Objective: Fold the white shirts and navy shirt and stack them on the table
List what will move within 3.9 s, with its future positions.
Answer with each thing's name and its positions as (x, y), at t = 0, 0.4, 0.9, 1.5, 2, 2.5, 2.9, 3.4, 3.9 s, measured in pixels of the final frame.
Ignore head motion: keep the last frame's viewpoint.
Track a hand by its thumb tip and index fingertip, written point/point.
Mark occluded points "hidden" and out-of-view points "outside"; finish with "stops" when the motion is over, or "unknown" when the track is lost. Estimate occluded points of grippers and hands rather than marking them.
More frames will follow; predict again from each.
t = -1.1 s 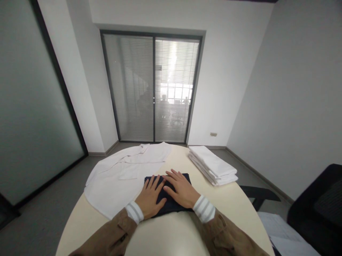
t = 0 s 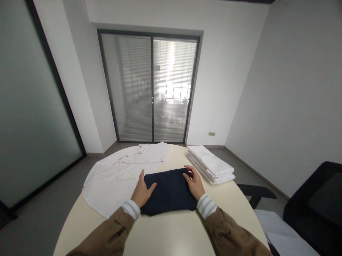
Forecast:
navy shirt: (168, 191) (171, 188) (170, 188) (172, 186) (184, 155) (208, 147) (210, 155) (211, 158) (211, 158)
left hand: (155, 182)/(144, 170) (156, 179)/(154, 172) (152, 175)/(151, 170) (157, 187)/(151, 169) (155, 189)/(155, 177) (155, 190)/(155, 178) (155, 190)/(156, 178) (151, 187)/(152, 178) (155, 189)/(150, 180)
right hand: (184, 173)/(184, 168) (188, 172)/(189, 165) (184, 183)/(181, 178) (185, 185)/(183, 174) (194, 153)/(195, 144) (215, 149)/(221, 146) (218, 158)/(235, 155) (192, 154)/(198, 149) (190, 160)/(190, 153)

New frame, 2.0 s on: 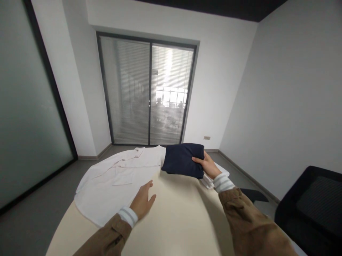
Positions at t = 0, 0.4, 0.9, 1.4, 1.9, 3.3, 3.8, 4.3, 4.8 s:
navy shirt: (183, 160) (206, 152) (207, 160) (208, 163) stops
white shirt: (116, 179) (116, 179) (116, 179) (116, 179) (116, 179) (157, 198) (156, 198) (156, 199) (156, 200)
left hand: (153, 195)/(153, 182) (153, 196)/(153, 183) (153, 196)/(154, 183) (149, 193)/(150, 183) (153, 195)/(148, 185) (111, 188)/(112, 190) (134, 181)/(136, 174) (117, 175)/(118, 173) (121, 179)/(125, 177)
right hand: (193, 158)/(193, 149) (212, 154)/(217, 151) (215, 163)/(231, 160) (190, 158)/(195, 154) (188, 164)/(188, 158) (191, 202)/(185, 193) (168, 215)/(166, 190) (173, 218)/(169, 193) (175, 185)/(173, 186)

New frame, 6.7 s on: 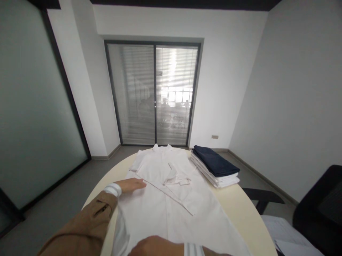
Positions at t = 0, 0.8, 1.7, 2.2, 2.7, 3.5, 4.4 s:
right hand: outside (171, 191)/(169, 175) (191, 183)/(193, 186) (182, 181)/(184, 170) (161, 174)/(157, 172) (175, 179)/(176, 172) unknown

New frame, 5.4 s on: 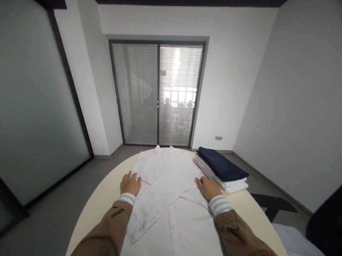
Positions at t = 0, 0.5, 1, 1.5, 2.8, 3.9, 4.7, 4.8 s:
white shirt: (169, 199) (169, 197) (167, 196) (167, 195) (167, 185) (170, 186) (172, 190) (173, 191)
left hand: (139, 177)/(136, 173) (139, 178)/(134, 174) (137, 175)/(135, 173) (135, 173)/(136, 172) (135, 173)/(136, 171) (150, 183)/(155, 175) (148, 197)/(153, 187) (154, 197)/(160, 185)
right hand: (197, 179)/(201, 184) (189, 187)/(188, 179) (158, 191)/(158, 180) (158, 196)/(157, 183) (146, 170)/(147, 164) (152, 165)/(154, 162) (155, 169)/(157, 161) (158, 169)/(157, 164)

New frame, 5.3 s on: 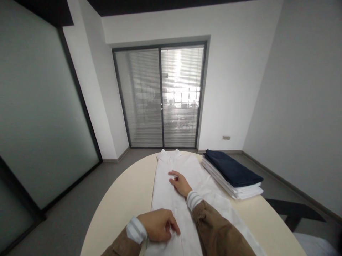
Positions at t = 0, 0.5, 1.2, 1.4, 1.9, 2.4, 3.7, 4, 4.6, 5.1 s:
white shirt: (184, 200) (184, 202) (183, 205) (185, 204) (186, 206) (188, 206) (190, 206) (189, 205) (182, 209) (182, 210)
left hand: (169, 240)/(180, 238) (165, 213)/(168, 202) (164, 200)/(163, 188) (163, 197)/(163, 188) (162, 201)/(163, 192) (161, 198)/(162, 189) (170, 218)/(169, 195) (173, 230)/(174, 200) (168, 221)/(167, 208) (170, 224)/(174, 200)
right hand: (171, 181)/(169, 174) (171, 186)/(168, 181) (173, 187)/(171, 184) (164, 250)/(155, 222) (180, 252)/(172, 247) outside (188, 223)/(183, 218) (182, 232)/(181, 217) (212, 196)/(216, 194) (214, 191)/(213, 190)

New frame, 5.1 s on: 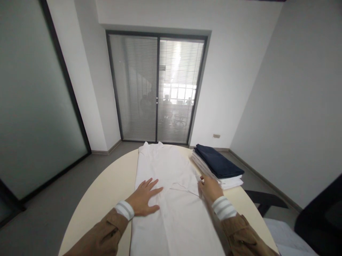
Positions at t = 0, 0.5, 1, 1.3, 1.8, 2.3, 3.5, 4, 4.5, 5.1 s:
white shirt: (169, 197) (163, 196) (162, 196) (162, 197) (161, 197) (162, 196) (167, 194) (167, 194) (165, 194) (164, 194)
left hand: (157, 210)/(163, 188) (156, 215)/(165, 193) (156, 218)/(166, 194) (156, 219)/(164, 193) (156, 217)/(163, 187) (155, 221)/(167, 190) (168, 231)/(176, 213) (168, 231)/(178, 209) (157, 183)/(158, 174) (155, 172)/(156, 162)
right hand: (200, 181)/(200, 180) (179, 184)/(176, 183) (170, 226)/(163, 194) (175, 244)/(161, 204) unknown

